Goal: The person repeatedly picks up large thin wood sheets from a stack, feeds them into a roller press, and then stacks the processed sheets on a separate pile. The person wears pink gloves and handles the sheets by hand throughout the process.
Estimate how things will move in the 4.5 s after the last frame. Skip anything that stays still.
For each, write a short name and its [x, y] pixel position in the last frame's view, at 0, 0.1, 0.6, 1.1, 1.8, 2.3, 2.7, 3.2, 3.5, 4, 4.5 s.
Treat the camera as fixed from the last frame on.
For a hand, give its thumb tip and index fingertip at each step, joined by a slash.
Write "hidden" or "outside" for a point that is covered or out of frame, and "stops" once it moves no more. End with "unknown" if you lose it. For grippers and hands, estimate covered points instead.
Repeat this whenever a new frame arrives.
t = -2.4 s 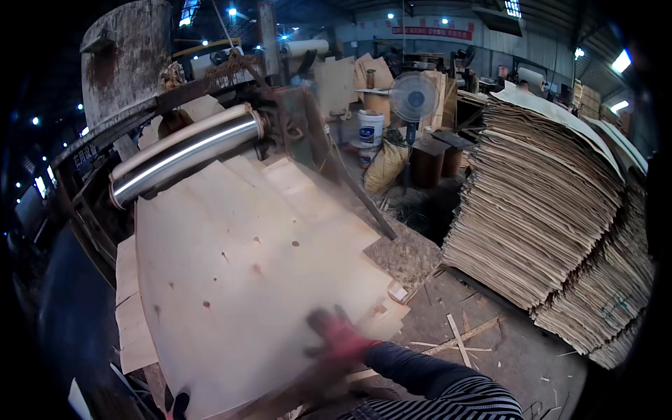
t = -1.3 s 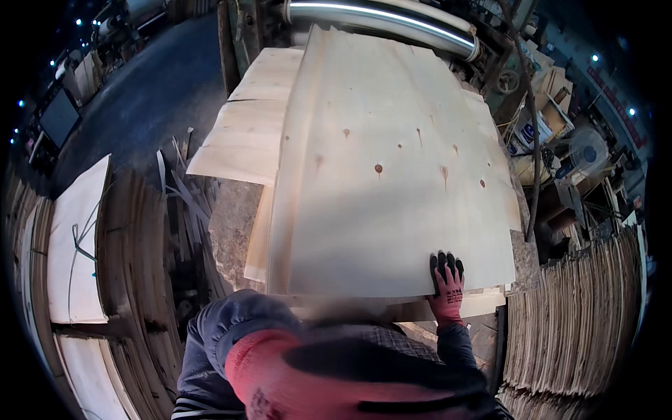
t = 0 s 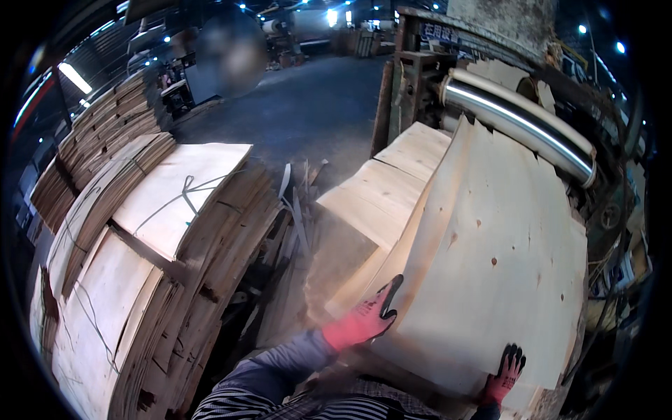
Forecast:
knotted wood veneer sheet: [499, 247] [504, 249] [504, 247] [506, 249] [511, 251] [515, 258] [511, 265] [515, 262] stops
left hand: [387, 313]/[387, 280] [383, 302]/[377, 275] [374, 298]/[369, 283] [373, 294]/[369, 283] [377, 297]/[371, 284] [365, 291]/[366, 281] [357, 291]/[357, 282] [352, 291]/[348, 278] [356, 292]/[354, 279] [352, 289]/[349, 274] [359, 290]/[356, 277]

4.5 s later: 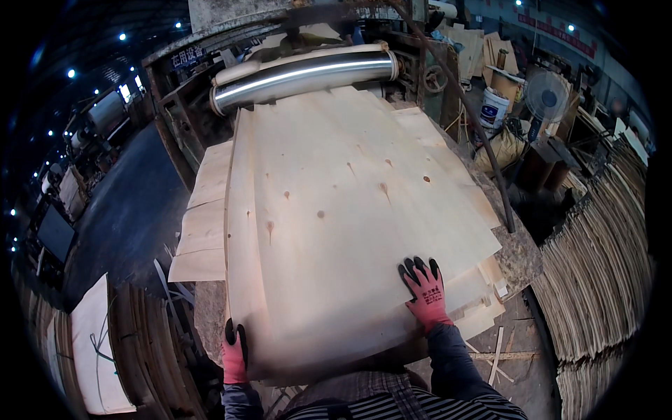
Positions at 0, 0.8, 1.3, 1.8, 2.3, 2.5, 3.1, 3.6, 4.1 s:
knotted wood veneer sheet: [342, 196] [343, 196] [342, 197] [343, 198] [328, 204] [322, 202] [313, 200] stops
left hand: [240, 329]/[231, 320] [239, 328]/[233, 319] [239, 328]/[232, 319] [239, 328]/[231, 320] [241, 326]/[235, 318] [245, 325]/[239, 317] [249, 322]/[246, 314] stops
right hand: [405, 304]/[404, 275] [406, 303]/[404, 275] [406, 302]/[404, 275] [406, 302]/[404, 275] [408, 298]/[407, 272] [411, 296]/[410, 269] [417, 291]/[415, 265] stops

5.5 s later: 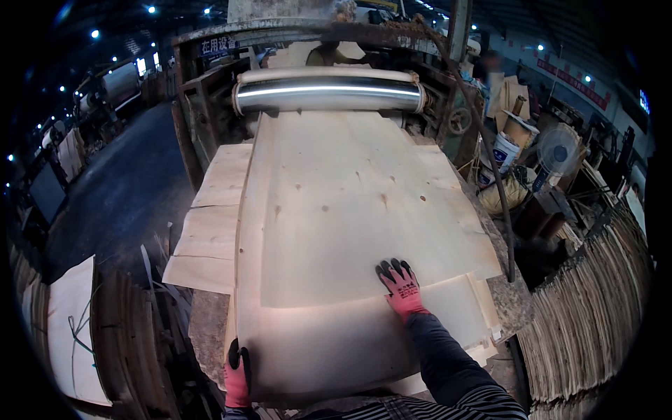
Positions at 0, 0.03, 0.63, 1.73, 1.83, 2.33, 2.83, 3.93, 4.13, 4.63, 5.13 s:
knotted wood veneer sheet: [352, 192] [352, 192] [344, 194] [353, 145] [351, 137] [351, 137] hidden hidden hidden hidden hidden
knotted wood veneer sheet: [331, 346] [331, 346] [331, 346] [331, 346] [331, 346] [368, 261] [341, 233] [357, 133] [357, 133] hidden hidden
knotted wood veneer sheet: hidden hidden hidden hidden hidden hidden [322, 387] [363, 264] [386, 272] [365, 234] [345, 173]
left hand: [244, 352]/[238, 342] [243, 352]/[238, 342] [243, 353]/[237, 345] [239, 354]/[235, 343] [239, 354]/[236, 342] [254, 340]/[269, 323] [226, 338]/[227, 320] [248, 351]/[238, 329] [245, 349]/[249, 324] [235, 339]/[240, 322] [248, 366]/[228, 338]
right hand: [387, 295]/[380, 274] [387, 295]/[380, 274] [389, 294]/[381, 272] [351, 217]/[354, 198] [328, 243]/[332, 217] [407, 368]/[410, 339] [412, 354]/[404, 326] [350, 386]/[347, 352] [378, 380]/[383, 349] [411, 371]/[404, 346] [369, 245]/[368, 224]

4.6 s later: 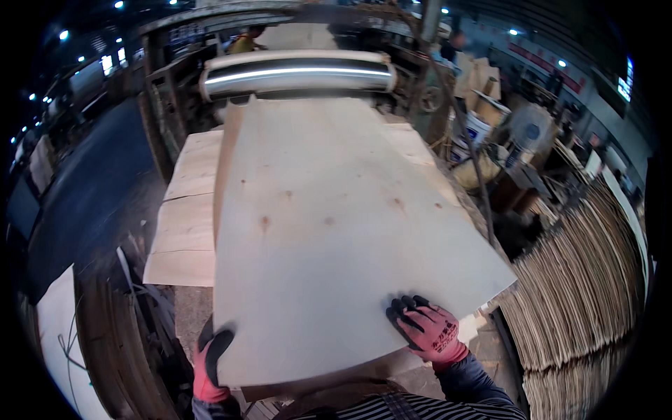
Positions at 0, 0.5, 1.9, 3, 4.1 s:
knotted wood veneer sheet: [341, 210] [313, 153] hidden hidden hidden
tan wood veneer sheet: hidden [308, 284] [297, 195] hidden hidden
spotted wood veneer sheet: hidden hidden [316, 346] [306, 278] [298, 157]
left hand: [222, 337]/[224, 317] [239, 364]/[214, 337] [224, 275]/[228, 261] [243, 307]/[243, 275] [247, 355]/[225, 332]
right hand: [405, 345]/[394, 320] [342, 224]/[340, 202] [366, 307]/[359, 282] [392, 333]/[410, 293] [342, 218]/[343, 193]

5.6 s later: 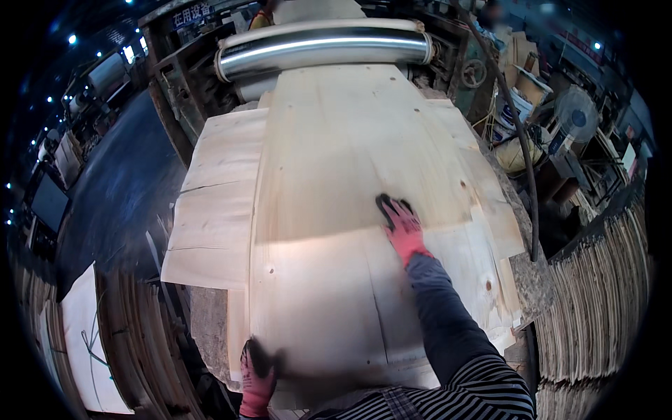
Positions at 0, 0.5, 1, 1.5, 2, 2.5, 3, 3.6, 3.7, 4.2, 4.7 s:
pale wood veneer sheet: [357, 147] [308, 137] hidden hidden hidden hidden hidden hidden hidden hidden hidden
split wood veneer sheet: [352, 299] [348, 257] [298, 348] [343, 173] [311, 123] hidden hidden hidden hidden hidden hidden
brown-streaked wood veneer sheet: hidden hidden hidden [350, 335] [350, 335] [371, 274] [316, 239] [311, 121] [311, 121] hidden hidden
brown-streaked wood veneer sheet: hidden hidden hidden hidden hidden [339, 257] [339, 257] [339, 257] [339, 257] [376, 289] [341, 196]
left hand: [275, 365]/[248, 343] [243, 349]/[238, 324] [201, 401]/[206, 358] [236, 317]/[230, 293] [281, 357]/[260, 334] outside/[299, 377] [216, 369]/[230, 344] [275, 354]/[251, 335] [274, 354]/[256, 335] outside/[327, 418] [253, 367]/[239, 345]
right hand: [384, 228]/[385, 202] [404, 356]/[415, 314] [439, 386]/[450, 367] [410, 272]/[409, 244] [381, 269]/[390, 236] [449, 370]/[465, 350] [407, 342]/[397, 317] [356, 266]/[362, 231] [363, 283]/[370, 248] [462, 390]/[474, 375] [389, 323]/[379, 298]

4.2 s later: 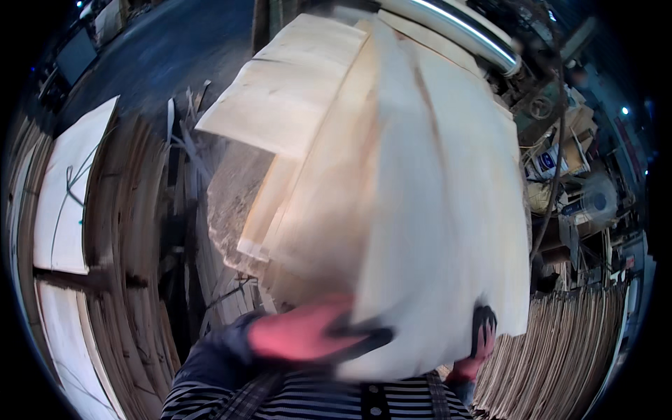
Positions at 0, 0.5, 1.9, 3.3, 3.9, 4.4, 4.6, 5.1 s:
brown-streaked wood veneer sheet: [441, 199] [430, 121] hidden hidden hidden hidden hidden hidden
brown-streaked wood veneer sheet: [326, 210] [326, 210] [433, 166] [442, 38] hidden hidden hidden hidden
streaked wood veneer sheet: hidden hidden hidden [460, 171] [470, 122] [462, 76] [442, 44] [442, 44]
pale wood veneer sheet: hidden hidden hidden hidden [453, 160] [453, 160] [453, 160] [437, 187]
left hand: [367, 341]/[371, 306] [281, 238]/[277, 208] [265, 282]/[270, 262] [324, 246]/[318, 211] [321, 243]/[328, 221] [311, 231]/[315, 224] [314, 235]/[319, 224] [364, 304]/[353, 275]
right hand: [457, 338]/[475, 323] [425, 243]/[431, 214] [419, 331]/[430, 303] [404, 310]/[429, 282] [425, 261]/[441, 233] [416, 160]/[432, 140] [407, 216]/[430, 187] [451, 331]/[469, 316]

